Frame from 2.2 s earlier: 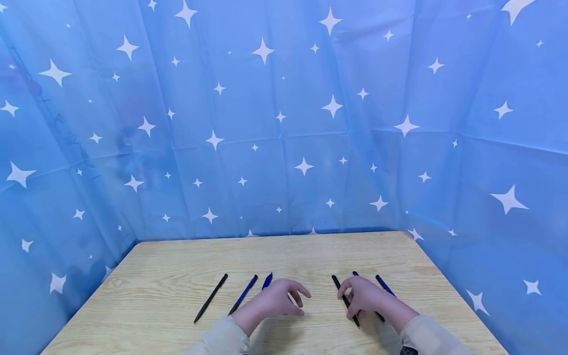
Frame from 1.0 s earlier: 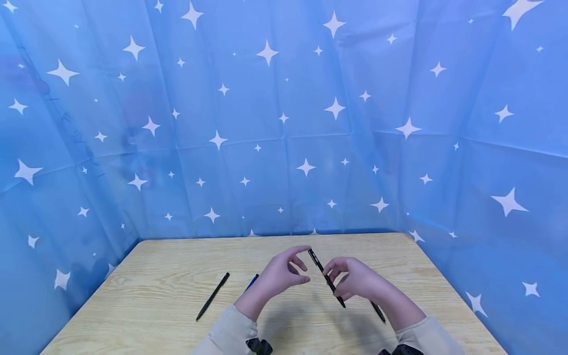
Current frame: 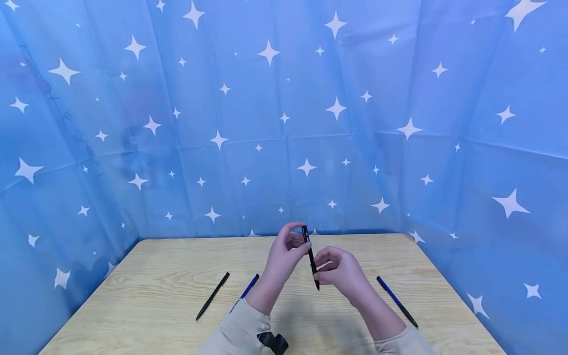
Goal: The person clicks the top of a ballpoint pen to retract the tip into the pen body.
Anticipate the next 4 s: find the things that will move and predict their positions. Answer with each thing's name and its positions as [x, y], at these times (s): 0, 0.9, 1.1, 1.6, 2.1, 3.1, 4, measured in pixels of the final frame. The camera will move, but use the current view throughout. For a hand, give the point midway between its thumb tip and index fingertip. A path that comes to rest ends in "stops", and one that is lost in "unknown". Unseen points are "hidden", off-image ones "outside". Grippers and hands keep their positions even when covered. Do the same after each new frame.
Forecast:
black ballpoint pen: [311, 258] [307, 256] [306, 256] [303, 257] [303, 260] [306, 264] [325, 279]
left hand: [315, 233] [313, 232] [312, 232] [311, 234] [309, 238] [306, 239] [289, 267]
right hand: [321, 269] [315, 269] [314, 269] [311, 270] [312, 272] [318, 275] [330, 281]

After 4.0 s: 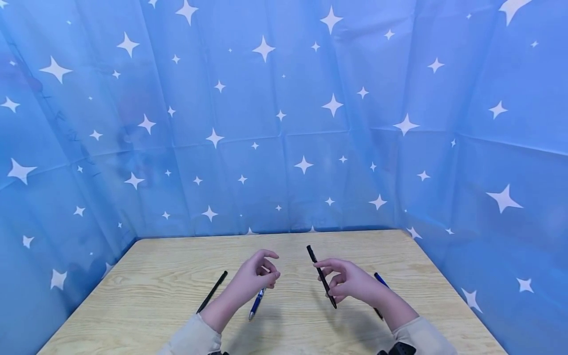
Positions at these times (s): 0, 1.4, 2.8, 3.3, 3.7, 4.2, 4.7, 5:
black ballpoint pen: [322, 277] [332, 293] stops
blue pen with black grip: [379, 314] [379, 314] [379, 314] [379, 314] [379, 314] [363, 294] stops
left hand: [287, 266] [277, 285] [295, 286] [304, 287] stops
right hand: [327, 278] [337, 303] [362, 297] [370, 300] [369, 309] [371, 307] [370, 304] [370, 302]

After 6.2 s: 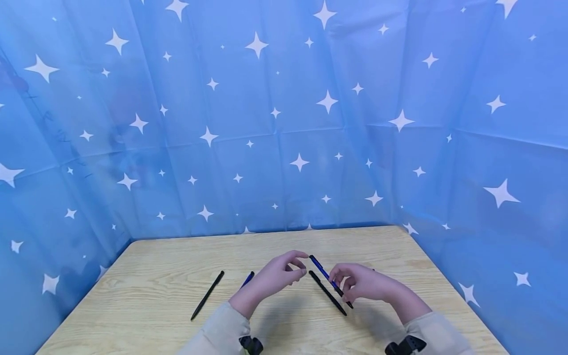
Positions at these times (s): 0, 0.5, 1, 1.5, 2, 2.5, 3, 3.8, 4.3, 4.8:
blue pen with black grip: [332, 282] [320, 274] [314, 266] [308, 260] [307, 260] [307, 259] [306, 261] [302, 263] stops
left hand: [316, 264] [312, 252] [308, 241] [308, 235] [312, 238] [313, 239] [313, 242] [306, 242] stops
right hand: [343, 291] [333, 284] [326, 278] [320, 274] [315, 274] [313, 273] [314, 275] stops

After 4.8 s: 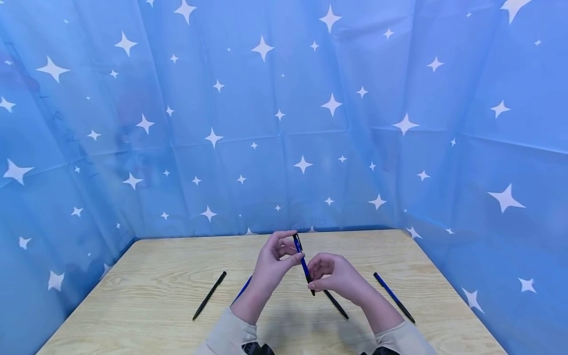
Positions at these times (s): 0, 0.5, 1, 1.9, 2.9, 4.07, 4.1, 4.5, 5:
blue pen with black grip: [304, 264] [314, 268] [328, 263] [344, 273] [356, 283] [366, 290] stops
left hand: [307, 244] [296, 248] [288, 258] [279, 274] [279, 282] [297, 281] [298, 281] [307, 282] [319, 292]
right hand: [315, 279] [323, 282] [338, 279] [353, 286] [362, 296] [373, 287] [374, 287] [388, 290] [396, 298]

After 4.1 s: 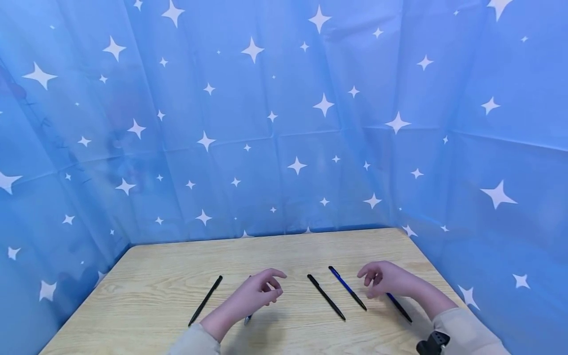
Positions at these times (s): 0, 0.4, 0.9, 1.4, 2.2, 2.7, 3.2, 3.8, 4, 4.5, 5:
blue pen with black grip: [395, 302] [395, 302] [395, 302] [395, 302] [391, 298] [386, 294] [356, 287] [324, 283] [314, 277] [302, 269] [297, 266]
left hand: [293, 284] [302, 284] [314, 294] [314, 296] [315, 295] [317, 290] [317, 277] [311, 260] [306, 252] [304, 247] [304, 245]
right hand: [370, 287] [383, 290] [392, 298] [392, 300] [395, 301] [390, 296] [361, 289] [330, 287] [324, 283] [312, 278] [307, 275]

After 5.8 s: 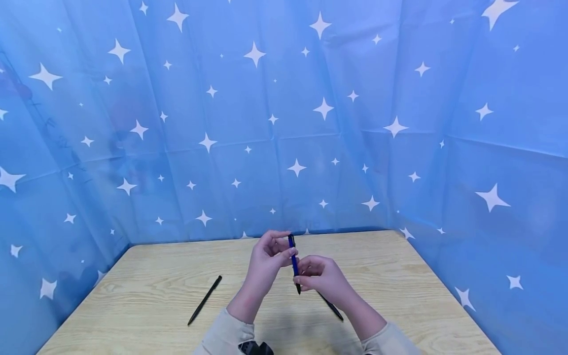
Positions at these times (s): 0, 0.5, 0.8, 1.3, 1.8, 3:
blue pen with black grip: [295, 263] [294, 265] [295, 265] [297, 270] [317, 274] [372, 281]
left hand: [300, 241] [298, 243] [299, 244] [296, 249] [283, 255] [238, 279]
right hand: [301, 275] [300, 276] [302, 276] [307, 281] [326, 282] [384, 287]

